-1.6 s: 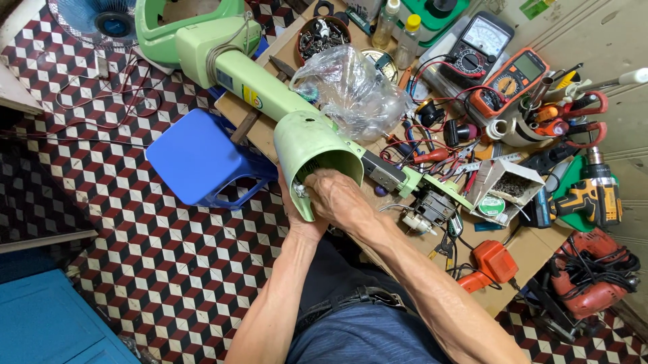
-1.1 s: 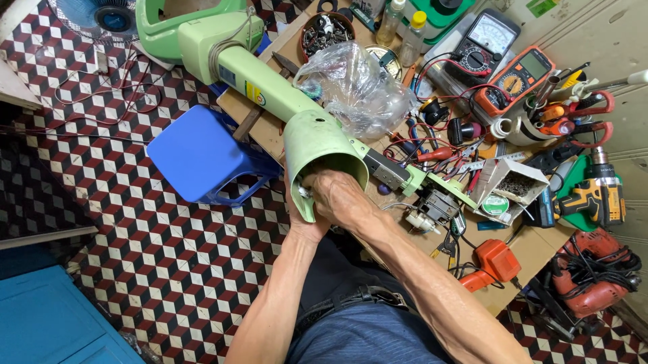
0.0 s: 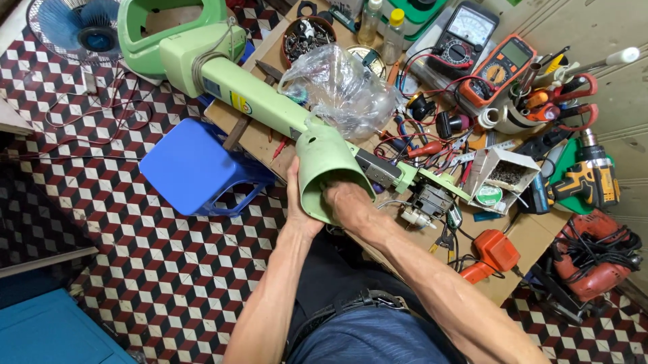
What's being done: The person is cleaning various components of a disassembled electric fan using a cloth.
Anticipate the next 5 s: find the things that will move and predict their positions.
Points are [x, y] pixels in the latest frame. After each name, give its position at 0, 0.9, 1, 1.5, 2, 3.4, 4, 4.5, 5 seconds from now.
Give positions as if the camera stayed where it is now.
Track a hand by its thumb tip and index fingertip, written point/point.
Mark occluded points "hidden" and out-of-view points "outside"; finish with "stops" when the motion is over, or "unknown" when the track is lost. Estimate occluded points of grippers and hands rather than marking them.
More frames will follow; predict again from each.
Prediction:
light green fan motor cover: [332, 170] [346, 174] [347, 176] [347, 180] [334, 176] [333, 177] [326, 175] stops
small soiled wiping cloth: hidden hidden hidden hidden [318, 180] hidden [322, 206] [310, 203] [311, 200]
left hand: [292, 159]/[325, 154] [308, 162]/[340, 161] [308, 162]/[340, 161] [311, 169]/[346, 171] [295, 164]/[329, 159] [297, 164]/[327, 164] [290, 162]/[318, 159] [285, 164]/[313, 158] [286, 167]/[315, 161]
right hand: [334, 212]/[330, 205] [319, 179]/[320, 163] [331, 185]/[319, 176] [327, 183]/[323, 179] [340, 184]/[329, 171] [325, 195]/[313, 181] [332, 219]/[323, 210] [317, 210]/[311, 209] [315, 208]/[311, 203]

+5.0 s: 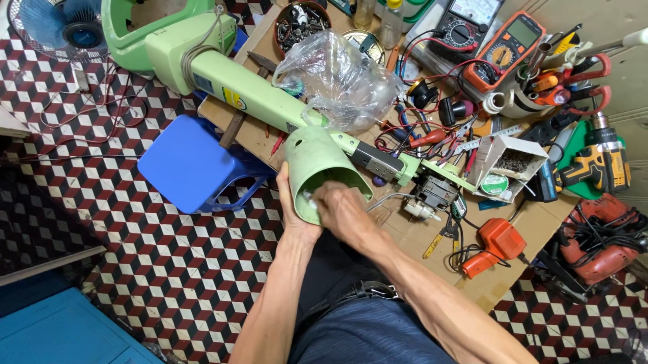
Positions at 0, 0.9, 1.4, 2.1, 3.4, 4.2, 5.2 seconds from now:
light green fan motor cover: [322, 170] [330, 176] [309, 171] [308, 177] [191, 3] outside outside
small soiled wiping cloth: [310, 197] [296, 197] [288, 197] hidden [340, 14] hidden hidden
left hand: [282, 165]/[312, 156] [286, 172]/[321, 166] [274, 174]/[306, 168] [270, 179]/[305, 165] outside/[185, 3] outside outside
right hand: [315, 205]/[310, 200] [312, 193]/[308, 189] [301, 202]/[293, 200] [292, 183]/[290, 185] [343, 16]/[342, 16] [307, 10]/[305, 2] outside

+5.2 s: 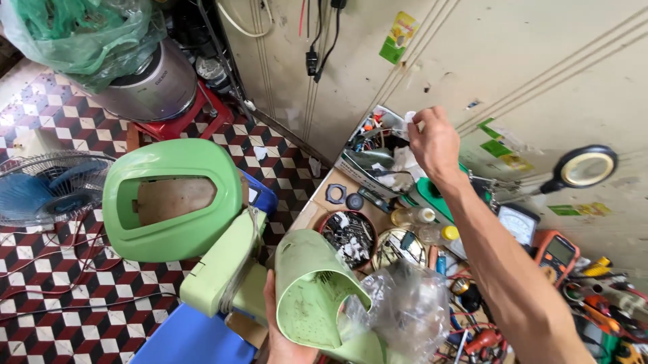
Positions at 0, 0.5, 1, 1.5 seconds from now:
light green fan motor cover: [314, 289] outside outside outside
crumpled white cloth: [411, 119] [510, 325] outside outside
left hand: [264, 276]/[312, 257] outside/[322, 362] outside outside
right hand: [414, 128]/[416, 122] [512, 325]/[509, 312] outside outside

